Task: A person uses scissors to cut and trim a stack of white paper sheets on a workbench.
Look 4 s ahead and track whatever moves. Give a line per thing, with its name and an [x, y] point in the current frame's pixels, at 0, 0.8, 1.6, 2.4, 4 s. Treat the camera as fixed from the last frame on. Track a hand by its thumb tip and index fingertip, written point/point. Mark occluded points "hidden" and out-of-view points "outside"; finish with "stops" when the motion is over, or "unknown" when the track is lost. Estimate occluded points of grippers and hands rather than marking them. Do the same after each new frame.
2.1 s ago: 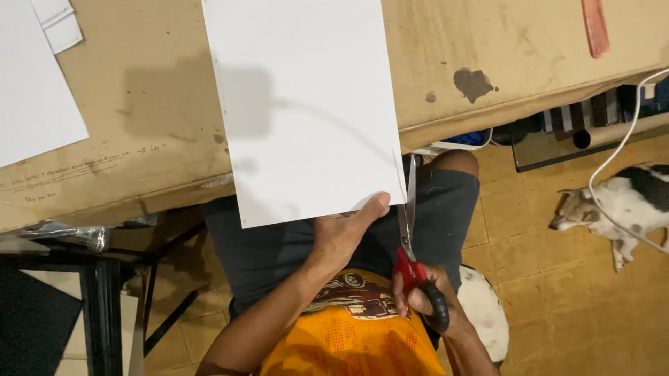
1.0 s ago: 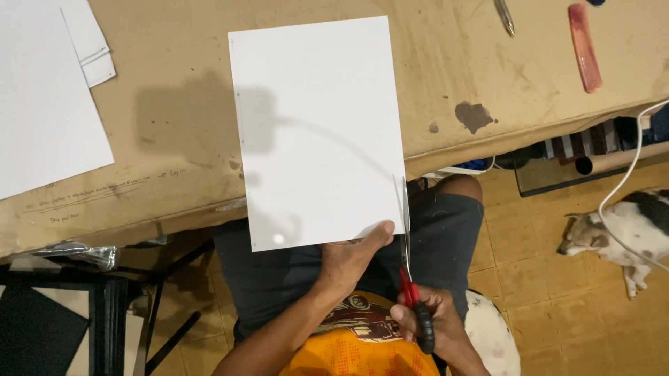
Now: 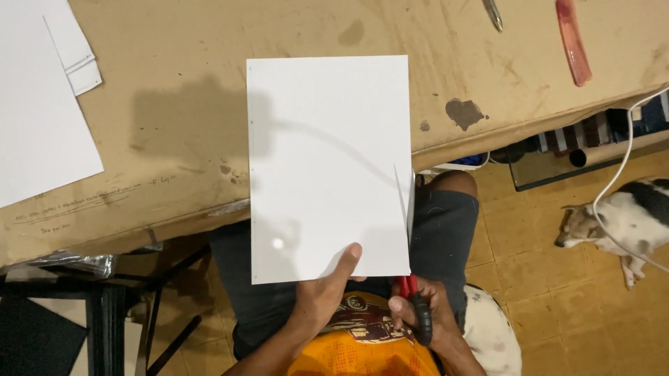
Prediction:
white paper sheets with stapled edge: [329, 167] [333, 172] [342, 204] [343, 206] [342, 214]
left hand: [358, 251]/[353, 245] [360, 253]/[358, 247] [349, 278]/[291, 254] [346, 278]/[295, 276] [346, 290]/[290, 284]
right hand: [387, 298]/[397, 316] [384, 299]/[409, 320] [398, 289]/[394, 276] [394, 285]/[388, 271] [388, 297]/[387, 274]

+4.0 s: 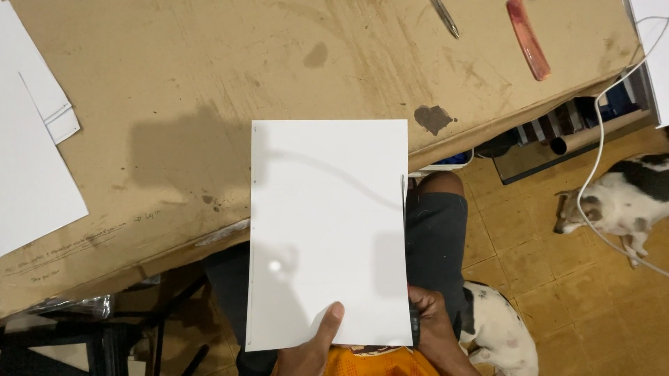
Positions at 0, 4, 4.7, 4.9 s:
white paper sheets with stapled edge: [329, 231] [265, 181] [280, 184] [280, 183]
scissors with red and black handles: [409, 272] [419, 261] [408, 279] [405, 278]
left hand: [338, 307]/[285, 306] [324, 267]/[324, 247] [381, 231]/[374, 215] [381, 232]/[375, 216]
right hand: [383, 309]/[380, 285] [396, 293]/[410, 304] [412, 326]/[404, 334] [407, 324]/[403, 334]

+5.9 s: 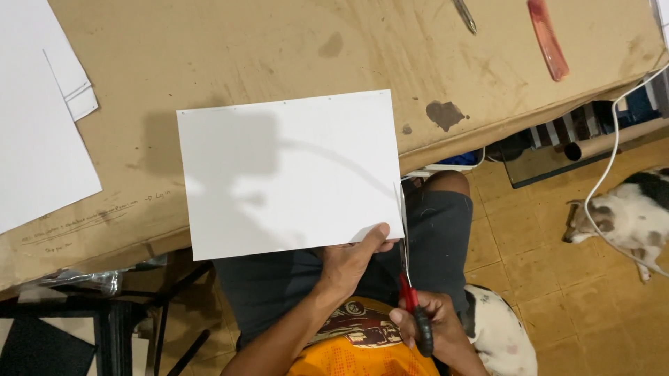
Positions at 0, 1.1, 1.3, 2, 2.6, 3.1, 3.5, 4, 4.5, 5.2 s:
white paper sheets with stapled edge: [292, 173] [300, 182] [300, 182] [304, 190] [307, 192] [308, 194] [308, 193] [310, 200] [310, 207] [312, 210]
scissors with red and black handles: [406, 277] [407, 271] [408, 271] [410, 268] [418, 273] [412, 272] [413, 271] [411, 270] [413, 271] [415, 263]
left hand: [386, 227]/[384, 221] [394, 239]/[393, 234] [394, 240]/[394, 235] [364, 240]/[361, 237] [366, 245]/[366, 246] [370, 243]/[369, 239] [369, 242]/[367, 240] [369, 250]/[369, 252] [370, 255]/[371, 259] [369, 260]/[365, 254]
right hand: [389, 312]/[413, 325] [388, 303]/[408, 320] [388, 302]/[407, 322] [390, 304]/[403, 309] [400, 310]/[405, 328] [389, 305]/[410, 313] [389, 303]/[409, 318] [387, 298]/[394, 298] [389, 296]/[387, 274] [391, 301]/[387, 282]

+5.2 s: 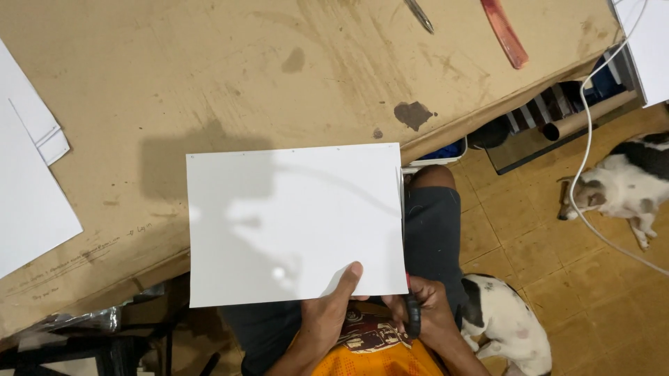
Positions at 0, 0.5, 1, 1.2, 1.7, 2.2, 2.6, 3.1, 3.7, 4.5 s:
white paper sheets with stapled edge: [297, 223] [296, 221] [297, 239] [296, 240] [294, 241] [293, 247] [274, 203] [272, 192] [286, 209] [287, 211]
scissors with red and black handles: [406, 263] [405, 264] [407, 258] [405, 258] [404, 259] [402, 253] [413, 250] [405, 269] [397, 263] [396, 264]
left hand: [358, 267]/[355, 260] [339, 265]/[346, 270] [342, 277]/[342, 283] [343, 280]/[341, 282] [341, 278]/[338, 295] [338, 283]/[315, 266] [325, 245]/[311, 265] [364, 223]/[350, 207] [375, 253]/[370, 246] [376, 256]/[367, 248]
right hand: [386, 304]/[381, 286] [381, 297]/[377, 288] [384, 300]/[381, 283] [387, 295]/[382, 284] [380, 298]/[385, 298] [379, 289]/[377, 274] [390, 285]/[401, 291] [395, 308]/[403, 315] [378, 293]/[388, 302] [381, 301]/[390, 300]

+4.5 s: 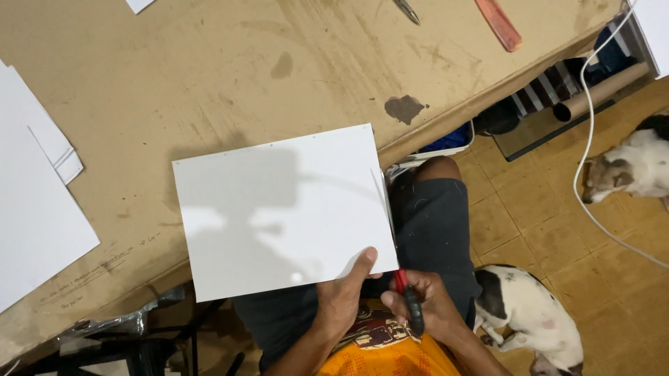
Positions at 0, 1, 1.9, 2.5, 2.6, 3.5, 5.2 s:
white paper sheets with stapled edge: [284, 213] [297, 192] [3, 257] [287, 220] [297, 219] [297, 251] [190, 142]
scissors with red and black handles: [397, 259] [398, 248] [437, 202] [410, 264] [408, 278] [399, 269] hidden
left hand: [374, 252]/[366, 245] [372, 248]/[368, 241] [56, 332]/[102, 341] [327, 269]/[328, 266] [335, 272]/[343, 269] [336, 304]/[345, 310] [73, 146]/[27, 90]
right hand: [384, 296]/[393, 295] [375, 276]/[383, 283] [419, 248]/[442, 222] [398, 289]/[407, 299] [397, 301]/[403, 311] [381, 297]/[377, 273] unknown

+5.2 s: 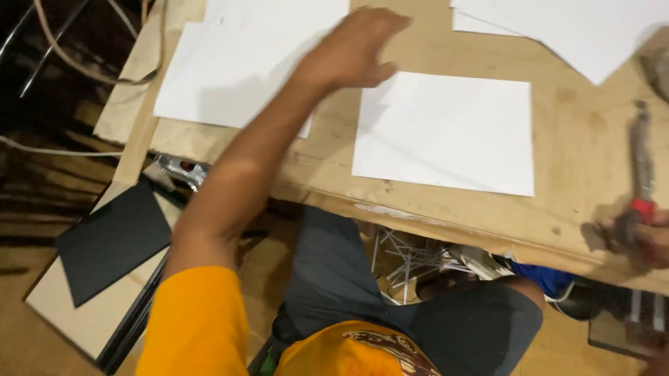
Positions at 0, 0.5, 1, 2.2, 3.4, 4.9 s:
white paper sheet: [235, 81] [249, 83] [242, 63] [636, 124] [500, 139] [453, 149]
left hand: [389, 72]/[405, 24] [232, 133]/[261, 105] [248, 116]/[266, 75] [408, 147]/[397, 117] [366, 200]/[381, 184] [388, 224]/[394, 193]

